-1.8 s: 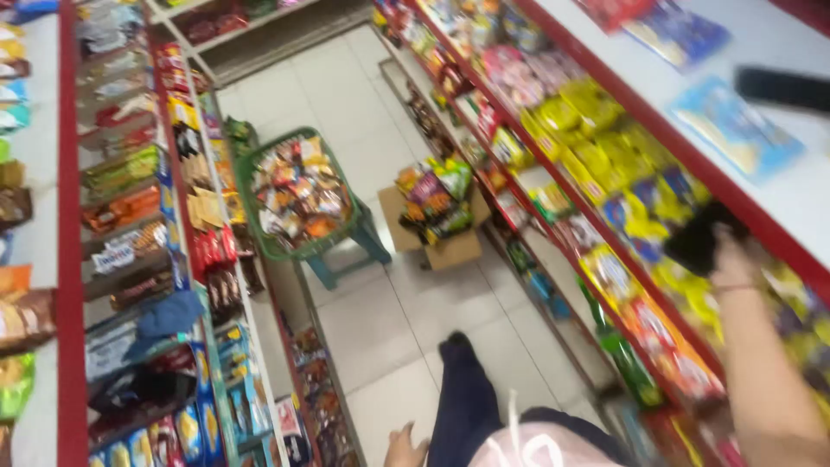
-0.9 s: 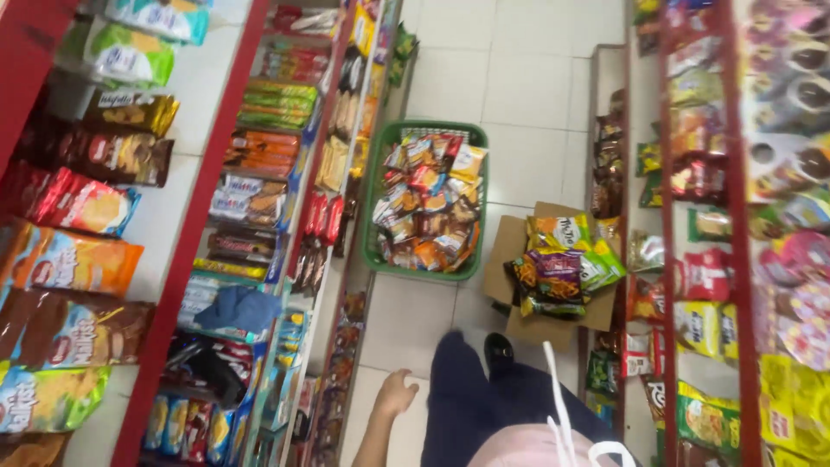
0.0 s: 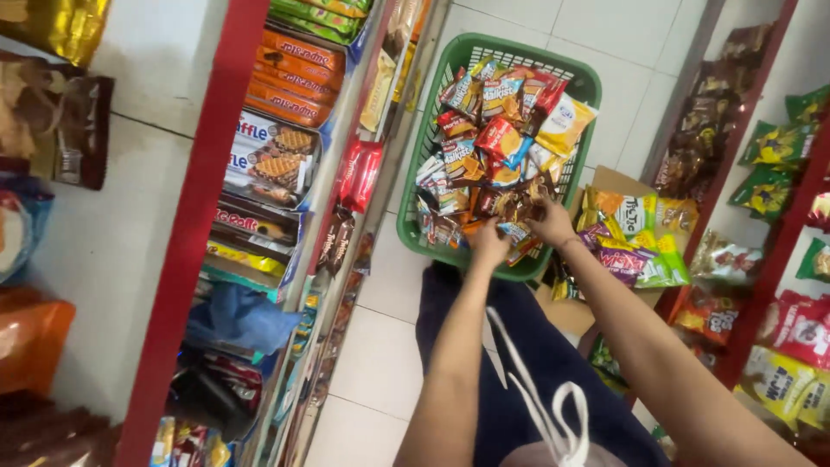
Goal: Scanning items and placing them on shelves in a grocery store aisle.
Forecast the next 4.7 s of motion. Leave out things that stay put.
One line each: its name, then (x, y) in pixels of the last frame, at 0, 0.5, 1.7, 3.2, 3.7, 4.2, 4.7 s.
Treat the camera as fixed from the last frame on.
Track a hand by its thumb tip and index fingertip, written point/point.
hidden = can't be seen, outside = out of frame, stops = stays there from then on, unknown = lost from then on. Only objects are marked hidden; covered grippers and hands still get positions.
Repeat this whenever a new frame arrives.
brown and blue Malkist cracker packet: (532, 208) (483, 244) (331, 320) (364, 306) (335, 347) (49, 456) (71, 426)
black barcode scanner: (207, 396) (207, 396) (227, 352) (243, 333) (256, 331) stops
left hand: (508, 233)/(498, 219) (476, 241)/(469, 236) (217, 322)/(201, 331) (242, 318)/(214, 328) (294, 346)/(273, 338) (107, 432)/(61, 446) (126, 407)/(81, 424)
right hand: (526, 219)/(530, 201) (519, 234)/(518, 227) (357, 297)/(334, 283) (389, 292)/(338, 264) (334, 295)/(290, 301) (106, 381)/(71, 365) (123, 348)/(96, 326)

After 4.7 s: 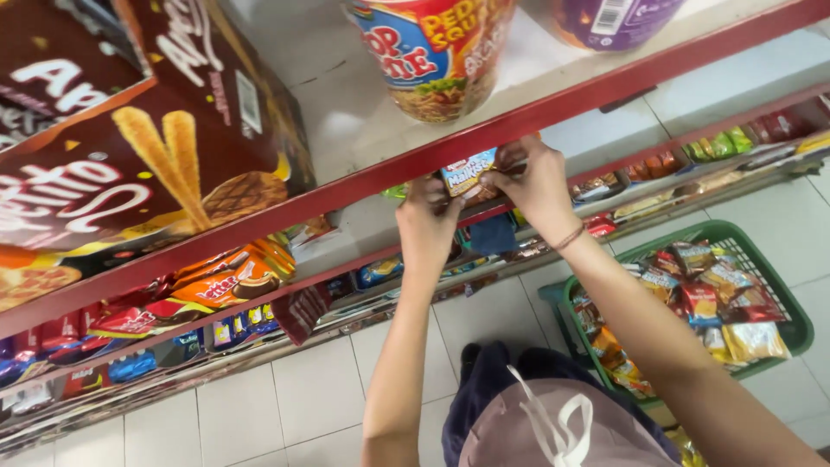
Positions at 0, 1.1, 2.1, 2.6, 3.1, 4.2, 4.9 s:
brown and blue Malkist cracker packet: (471, 176) (475, 274) stops
red-edged blue Malkist cracker packet: hidden hidden hidden (667, 330) (643, 309) (493, 359) (479, 349)
blue cloth: (493, 233) (493, 233) (493, 233) (493, 233) (536, 193) (411, 362) (431, 397)
left hand: (459, 198)/(438, 181) (594, 362)/(595, 350) (672, 314)/(657, 304) (631, 311)/(621, 285) (526, 185)/(514, 182) (431, 396)/(429, 373) (452, 427)/(451, 412)
right hand: (487, 176)/(504, 156) (633, 379)/(647, 372) (674, 336)/(664, 337) (692, 317)/(676, 313) (664, 291)/(644, 288) (529, 336)/(486, 323) (520, 331)/(468, 308)

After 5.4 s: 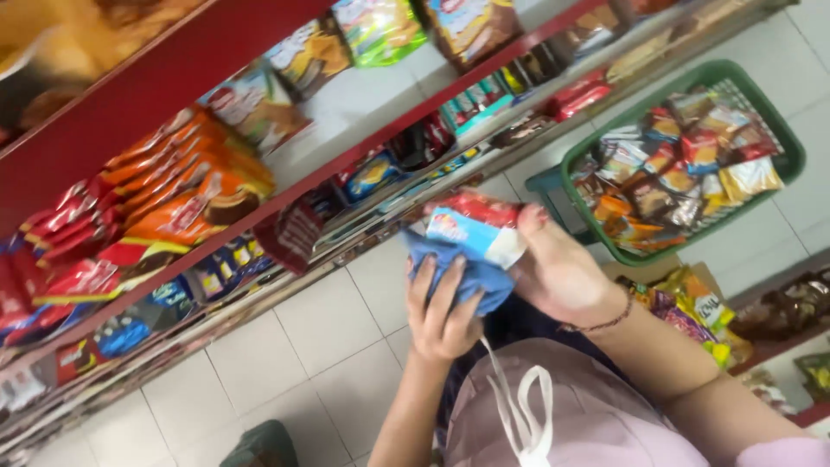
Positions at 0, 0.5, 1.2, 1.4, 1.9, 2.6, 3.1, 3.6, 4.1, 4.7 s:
red-edged blue Malkist cracker packet: (476, 231) (478, 228) (525, 230) (515, 221) (523, 230) (586, 210) (606, 206) (491, 228) (486, 249) (446, 249)
blue cloth: (464, 272) (437, 267) (433, 264) (455, 266) (434, 241) (483, 147) (462, 147) stops
maroon striped cloth: (292, 236) (292, 236) (292, 236) (292, 236) (292, 236) (292, 236) (292, 236) (326, 256) (384, 255) (372, 291)
left hand: (470, 291)/(471, 276) (460, 268)/(422, 257) (511, 273)/(493, 248) (496, 283)/(505, 262) (496, 264)/(484, 232) (476, 172)/(467, 147) (391, 219)/(374, 212) (336, 263)/(320, 257) (483, 277)/(462, 259) (463, 308)/(445, 289)
right hand: (517, 205)/(458, 209) (533, 191)/(490, 183) (526, 239)/(504, 248) (536, 214)/(500, 219) (519, 224)/(489, 220) (602, 198)/(578, 179) (614, 194)/(584, 185) (502, 203)/(481, 210) (482, 226)/(449, 241) (485, 222)/(426, 212)

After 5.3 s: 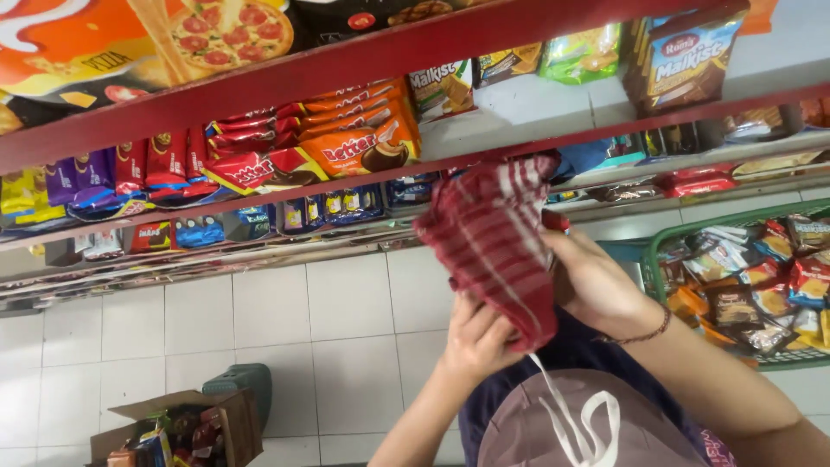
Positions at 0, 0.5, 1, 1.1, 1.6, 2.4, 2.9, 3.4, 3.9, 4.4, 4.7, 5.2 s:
red-edged blue Malkist cracker packet: (554, 233) (539, 247) (511, 271) (522, 281) (565, 281) (618, 269) (607, 244) (605, 243) (646, 269) (638, 276) (542, 245) (520, 83)
maroon striped cloth: (495, 246) (472, 232) (448, 211) (454, 219) (434, 211) (411, 203) stops
black barcode scanner: (539, 171) (539, 171) (539, 171) (539, 171) (539, 171) (543, 224) (546, 261) (568, 324) (516, 198) (547, 189) (509, 195) (509, 195)
left hand: (521, 320)/(510, 318) (514, 308)/(506, 276) (458, 240)/(453, 223) (437, 217)/(441, 210) (423, 165)/(403, 150) (531, 157)/(525, 149) (519, 315)/(516, 289) (543, 387)/(539, 347) (517, 216)/(500, 178) (554, 208)/(536, 180) (566, 247)/(552, 222) (499, 104)/(480, 68)
right hand: (544, 234)/(523, 237) (556, 209)/(504, 215) (548, 240)/(501, 240) (562, 235)/(510, 240) (613, 241)/(536, 233) (643, 258)/(626, 244) (630, 239)/(612, 229) (618, 239)/(603, 229) (684, 269)/(646, 230) (705, 243)/(624, 236) (581, 259)/(591, 206) (519, 92)/(535, 56)

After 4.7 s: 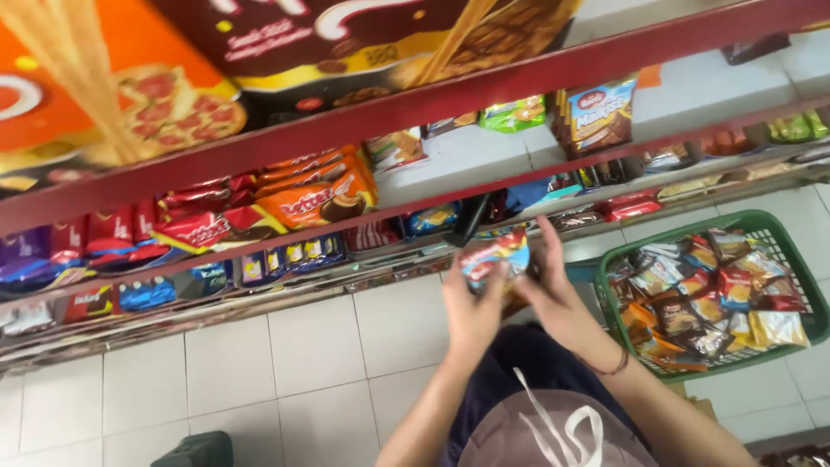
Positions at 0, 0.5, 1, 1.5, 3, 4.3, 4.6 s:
red-edged blue Malkist cracker packet: (495, 262) (445, 120) (420, 113) (418, 108) hidden (524, 177) (524, 177)
red-edged blue Malkist cracker packet: hidden hidden hidden hidden (605, 307) (587, 304) (597, 294)
black barcode scanner: (472, 218) (472, 218) (472, 218) (472, 218) (472, 218) (469, 220) (461, 234)
left hand: (510, 264)/(496, 242) (435, 138)/(414, 107) (416, 125)/(390, 100) (402, 128)/(345, 98) (593, 314)/(595, 307) (480, 229)/(455, 206) (465, 237)/(445, 225)
right hand: (527, 273)/(530, 224) (452, 126)/(462, 93) (440, 114)/(454, 90) (435, 118)/(449, 92) (636, 349)/(634, 342) (587, 316)/(575, 305) (592, 304)/(585, 288)

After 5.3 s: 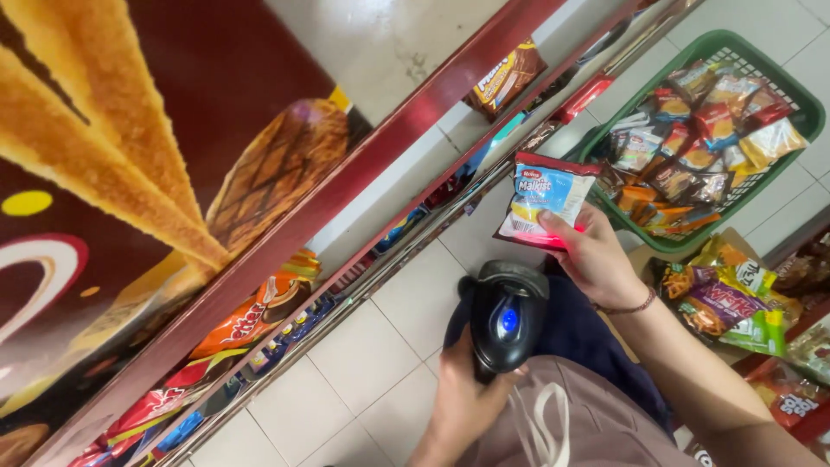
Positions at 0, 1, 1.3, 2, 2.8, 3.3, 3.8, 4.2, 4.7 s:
red-edged blue Malkist cracker packet: (546, 201) (550, 213) (544, 218) (548, 196) (576, 208) (474, 238) (352, 150) (342, 145) (365, 159)
black barcode scanner: (504, 320) (452, 224) (443, 230) (497, 322) (416, 213) (380, 239) hidden hidden hidden
left hand: (524, 362)/(501, 333) (506, 248)/(499, 248) (493, 259)/(487, 262) (520, 351)/(489, 316) (417, 211)/(394, 201) (497, 261)/(455, 224) (359, 181)/(320, 167) (334, 163)/(311, 162) (345, 180)/(299, 189)
right hand: (547, 213)/(535, 198) (530, 236)/(533, 210) (532, 225)/(525, 210) (537, 202)/(535, 180) (594, 199)/(547, 184) (502, 207)/(477, 190) (372, 150)/(364, 122) (361, 135)/(363, 110) (380, 155)/(375, 113)

